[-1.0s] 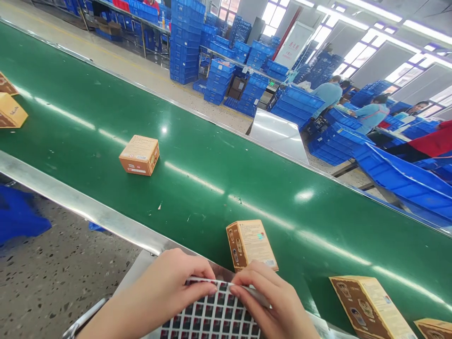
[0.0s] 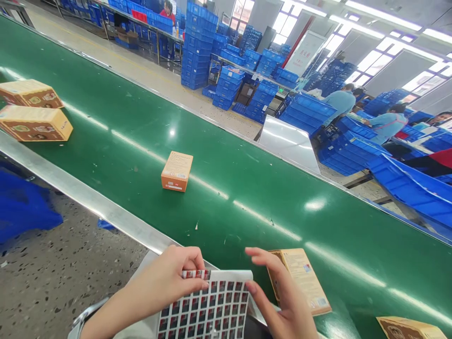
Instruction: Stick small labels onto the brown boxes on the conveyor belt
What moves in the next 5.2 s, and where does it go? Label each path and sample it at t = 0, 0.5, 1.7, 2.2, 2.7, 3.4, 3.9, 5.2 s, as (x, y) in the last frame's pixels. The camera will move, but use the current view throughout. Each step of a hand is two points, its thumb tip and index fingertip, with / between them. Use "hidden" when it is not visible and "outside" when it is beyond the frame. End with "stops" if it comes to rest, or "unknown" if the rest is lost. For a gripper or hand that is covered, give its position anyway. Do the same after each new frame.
sheet of small holographic labels: (205, 307) (209, 306) (212, 313) (193, 310) (217, 320) outside (260, 337) hidden
brown printed box: (177, 171) (177, 171) (177, 171) (177, 171) (234, 242) (255, 253) (346, 293) (346, 293)
left hand: (208, 284)/(200, 282) (205, 283)/(201, 294) (212, 288)/(205, 297) (215, 329)/(209, 338) (214, 328)/(218, 330) outside (250, 316)/(253, 322) unknown
right hand: (247, 279)/(246, 265) (249, 280)/(249, 248) (240, 288)/(233, 245) (243, 192)/(252, 173) (255, 228)/(254, 214) (268, 244)/(265, 254) (305, 260)/(302, 253) unknown

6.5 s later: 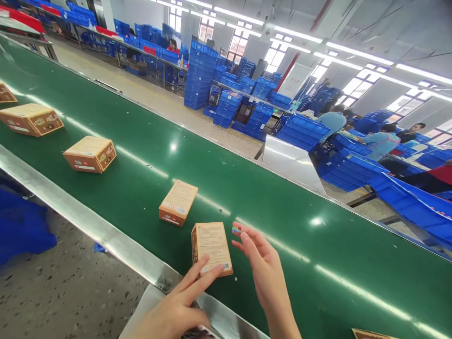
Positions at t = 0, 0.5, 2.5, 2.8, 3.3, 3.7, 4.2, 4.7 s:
sheet of small holographic labels: (201, 333) outside outside outside outside outside outside outside
brown printed box: (211, 249) (226, 258) outside stops
brown printed box: (178, 202) (178, 202) (237, 247) (237, 265) (255, 276) (263, 280) (319, 318) (319, 318)
left hand: (195, 326)/(203, 338) outside outside outside outside outside (245, 327)/outside (219, 296)/(206, 331)
right hand: (241, 230)/(233, 229) (241, 245)/(239, 257) (243, 239)/(253, 222) (257, 256)/(260, 241) (264, 258)/(257, 267) (273, 262)/(275, 266) outside/(253, 326) (250, 319)/(243, 329)

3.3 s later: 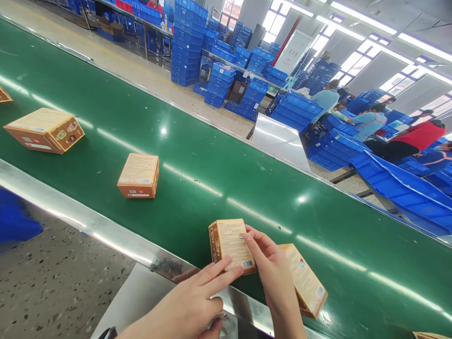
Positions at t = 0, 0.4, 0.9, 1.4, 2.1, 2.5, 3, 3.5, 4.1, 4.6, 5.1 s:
sheet of small holographic labels: (225, 327) (235, 336) (225, 323) (206, 309) (184, 294) (191, 299) (207, 304) (202, 301) (175, 286) (170, 279) (181, 287)
brown printed box: (232, 247) (240, 250) (283, 278) (283, 278) (283, 278) (283, 278) (283, 278) (283, 278) (283, 278) hidden hidden
left hand: (211, 316)/(214, 325) (227, 323)/(229, 329) (222, 290)/(214, 316) (198, 266)/(187, 295) (198, 269)/(181, 281) (210, 278)/(193, 290) (223, 288)/(213, 300) (199, 265)/(201, 287) (146, 250)/(144, 272) (172, 243)/(160, 260) (190, 249)/(173, 261)
right hand: (244, 231)/(239, 239) (253, 234)/(256, 238) (236, 300)/(228, 288) (227, 283)/(219, 292) (215, 196)/(217, 201) (226, 203)/(225, 206) (242, 202)/(252, 200) (215, 266)/(207, 262) (193, 194)/(194, 187) (187, 178)/(189, 183) (199, 188)/(201, 195)

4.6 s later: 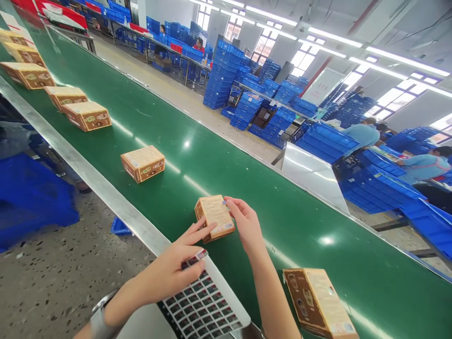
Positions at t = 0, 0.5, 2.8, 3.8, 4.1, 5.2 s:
sheet of small holographic labels: (203, 303) (213, 316) (195, 314) (202, 328) (210, 336) (247, 335)
brown printed box: (143, 163) (143, 163) (195, 215) (221, 236) (229, 242) (341, 327)
left hand: (206, 263)/(193, 278) (222, 274)/(206, 283) (197, 305)/(191, 321) (198, 304)/(199, 324) (206, 312)/(206, 331) (230, 281)/(237, 262)
right hand: (226, 199)/(223, 203) (235, 211)/(233, 217) (195, 197)/(191, 175) (229, 220)/(226, 229) (236, 227)/(232, 233) (285, 331)/(268, 301)

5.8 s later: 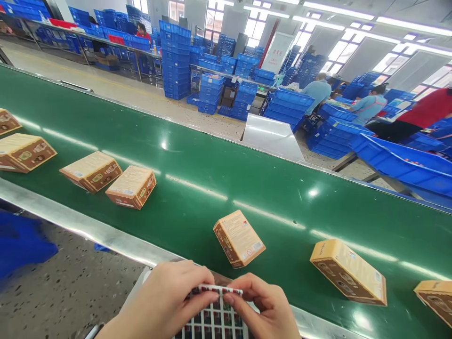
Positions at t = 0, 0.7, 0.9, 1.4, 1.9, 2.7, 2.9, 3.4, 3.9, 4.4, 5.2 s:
sheet of small holographic labels: (212, 317) (211, 323) (209, 327) (206, 326) (206, 324) (202, 325) (204, 324) (215, 323) (217, 328) (215, 323) (246, 322)
left hand: (218, 286)/(209, 297) (210, 293)/(205, 312) (207, 297)/(202, 319) (205, 292)/(201, 311) (206, 288)/(199, 312) (202, 299)/(194, 317) (203, 299)/(196, 312) (203, 302)/(207, 302) (208, 302)/(206, 316) (201, 302)/(201, 315) (265, 298)/(263, 310)
right hand: (223, 293)/(223, 301) (223, 296)/(223, 306) (222, 299)/(222, 308) (221, 293)/(217, 303) (226, 285)/(223, 302) (226, 289)/(222, 301) (228, 287)/(225, 300) (234, 292)/(227, 301) (252, 296)/(239, 287) (261, 296)/(258, 304) (295, 230)/(288, 233)

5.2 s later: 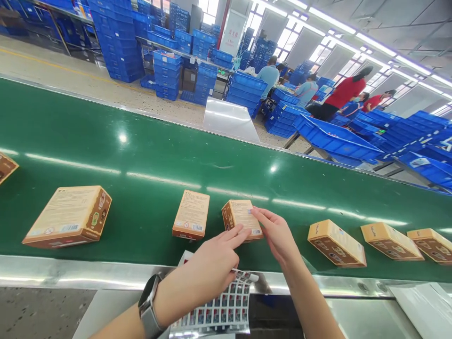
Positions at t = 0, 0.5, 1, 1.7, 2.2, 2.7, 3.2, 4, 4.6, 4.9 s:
sheet of small holographic labels: (215, 301) (232, 299) (217, 300) (218, 303) (231, 302) (246, 303) (219, 316) (228, 307) (224, 293) (197, 312)
left hand: (231, 273)/(229, 285) (244, 275)/(245, 282) (220, 271)/(218, 280) (234, 273)/(233, 278) (249, 272)/(248, 278) (249, 281)/(246, 288) (225, 290)/(228, 293) (224, 290)/(225, 304) (217, 283)/(223, 291) (206, 282)/(204, 291)
right hand: (250, 208)/(247, 211) (270, 206)/(273, 204) (250, 262)/(239, 257) (255, 208)/(250, 211) (263, 211)/(265, 215) (271, 248)/(263, 245) (259, 273)/(244, 283) (241, 219)/(242, 226) (250, 244)/(247, 239) (224, 271)/(212, 266)

